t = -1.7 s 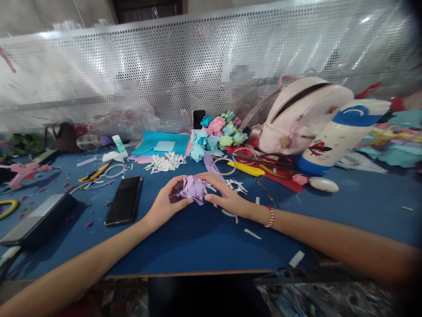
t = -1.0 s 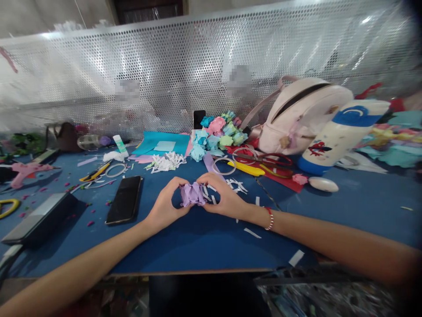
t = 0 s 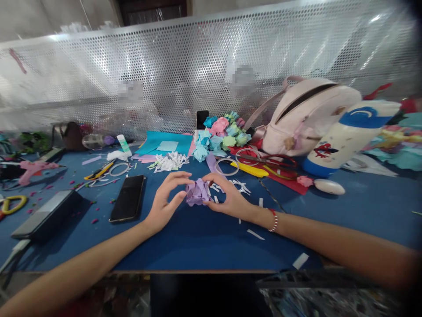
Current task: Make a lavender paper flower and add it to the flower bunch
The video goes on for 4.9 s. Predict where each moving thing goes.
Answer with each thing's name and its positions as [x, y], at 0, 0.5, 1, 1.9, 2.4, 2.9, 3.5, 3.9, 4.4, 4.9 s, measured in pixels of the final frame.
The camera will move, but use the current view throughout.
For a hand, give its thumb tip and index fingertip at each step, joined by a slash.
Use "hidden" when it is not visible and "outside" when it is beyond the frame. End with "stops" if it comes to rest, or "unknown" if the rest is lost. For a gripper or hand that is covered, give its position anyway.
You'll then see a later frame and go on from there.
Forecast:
lavender paper flower: [198, 192] [198, 197] [197, 201] [197, 201] [193, 195] [194, 197] [192, 190] [194, 193] [194, 199] [196, 198]
left hand: [188, 192]/[193, 185] [194, 195]/[192, 179] [196, 203]/[198, 179] [196, 203]/[195, 175] [197, 206]/[190, 168] [195, 200]/[193, 170] [186, 196]/[191, 177] [186, 196]/[192, 184] [190, 204]/[196, 189] [190, 203]/[197, 189]
right hand: [204, 200]/[200, 183] [205, 201]/[197, 189] [206, 205]/[195, 194] [205, 205]/[195, 194] [206, 198]/[196, 177] [198, 203]/[195, 174] [201, 205]/[197, 176] [200, 202]/[197, 180] [199, 216]/[198, 183] [203, 206]/[201, 190]

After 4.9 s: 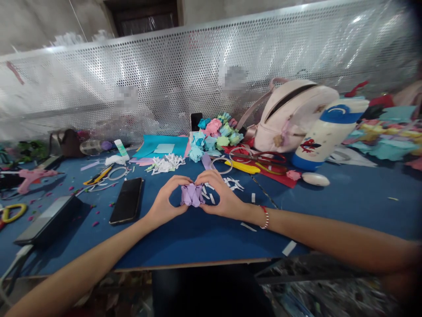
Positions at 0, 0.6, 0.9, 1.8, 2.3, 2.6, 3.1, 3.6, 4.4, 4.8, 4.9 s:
lavender paper flower: [192, 195] [189, 186] [193, 187] [197, 193] [196, 194] [189, 196] [182, 195] [180, 194] stops
left hand: [187, 200]/[192, 187] [188, 194]/[188, 178] [192, 201]/[191, 176] [188, 192]/[186, 180] [197, 210]/[193, 175] [199, 215]/[195, 185] [196, 212]/[189, 188] [194, 204]/[191, 189] [191, 201]/[190, 177] [192, 199]/[190, 181] [192, 198]/[190, 181]
right hand: [199, 202]/[196, 187] [197, 197]/[196, 175] [201, 194]/[198, 181] [196, 201]/[193, 179] [196, 205]/[193, 177] [196, 206]/[191, 179] [197, 200]/[194, 174] [200, 194]/[194, 176] stops

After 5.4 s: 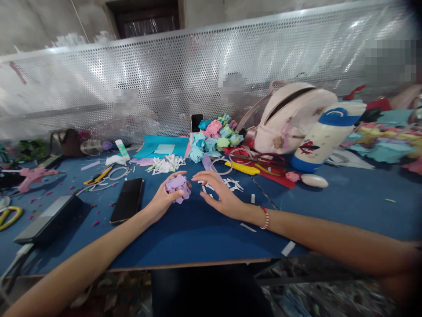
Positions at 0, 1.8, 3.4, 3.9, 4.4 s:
lavender paper flower: [178, 188] [193, 196] [203, 177] [201, 183] [201, 183]
light blue paper flower: [196, 155] hidden [181, 184] stops
right hand: [201, 192]/[192, 181] [202, 203]/[194, 182] [203, 187]/[198, 167] [189, 189]/[176, 170] [182, 195]/[172, 180]

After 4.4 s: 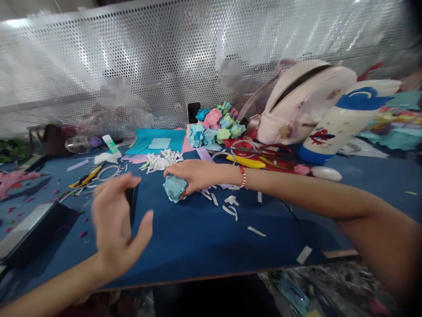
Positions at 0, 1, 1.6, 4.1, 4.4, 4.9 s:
light blue paper flower: [175, 188] [194, 158] [202, 164] [220, 91] stops
small bunch of white paper strips: [223, 199] [223, 199] [223, 199] [223, 199] [223, 199] [227, 184]
left hand: [142, 214]/[131, 188] [196, 162]/[185, 146] [206, 171]/[200, 150] [188, 192]/[199, 179] [191, 194]/[203, 188] [176, 160]/[184, 157]
right hand: [180, 198]/[167, 182] [214, 167]/[196, 153] [223, 170]/[208, 155] [228, 94]/[226, 90] [227, 117]/[220, 105] [223, 228]/[199, 208]

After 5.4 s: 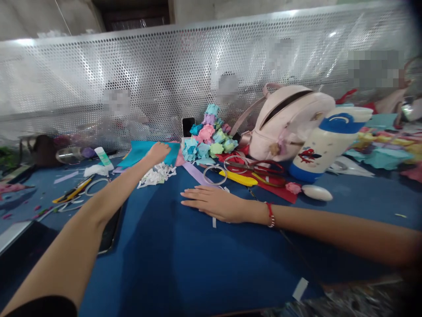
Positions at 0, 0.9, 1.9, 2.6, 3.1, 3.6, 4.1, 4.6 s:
pink paper sheet: [179, 158] [180, 153] [182, 154] [181, 149] [173, 135] [160, 113] [156, 125] hidden
left hand: [166, 153]/[169, 153] [166, 147]/[168, 146] [178, 142]/[177, 142] [169, 132]/[171, 129] unknown
right hand: [200, 211]/[182, 205] [198, 210]/[185, 210] [199, 209]/[188, 213] [199, 209]/[188, 213] [199, 209]/[189, 214] [198, 209]/[188, 212] [204, 175]/[199, 141] [224, 193]/[204, 186]

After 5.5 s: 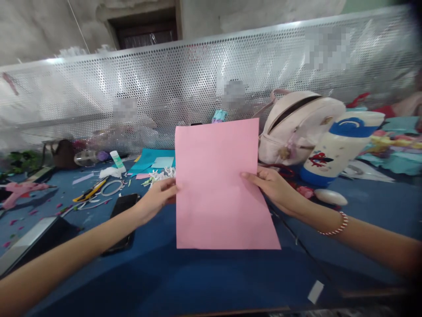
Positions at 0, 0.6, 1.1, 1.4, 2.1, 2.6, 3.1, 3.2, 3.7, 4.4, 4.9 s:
pink paper sheet: [220, 187] [228, 205] [271, 236] [275, 247] [279, 255] [282, 253] [278, 249] [278, 253] [280, 260] [281, 264] [281, 263]
left hand: [185, 185]/[189, 181] [206, 249]/[211, 258] [204, 277]/[214, 237] [203, 264]/[212, 239] [189, 234]/[198, 216] [196, 238]/[212, 221] [191, 237]/[199, 222] [190, 232]/[195, 219] [184, 222]/[187, 216] stops
right hand: [240, 173]/[234, 176] [241, 178]/[239, 178] [251, 194]/[237, 188] [243, 220]/[216, 212] [256, 244]/[236, 237] [218, 219]/[203, 202] [214, 230]/[198, 210] [215, 232]/[199, 210] [217, 237]/[199, 215] [216, 235]/[199, 218] [216, 236]/[199, 219]

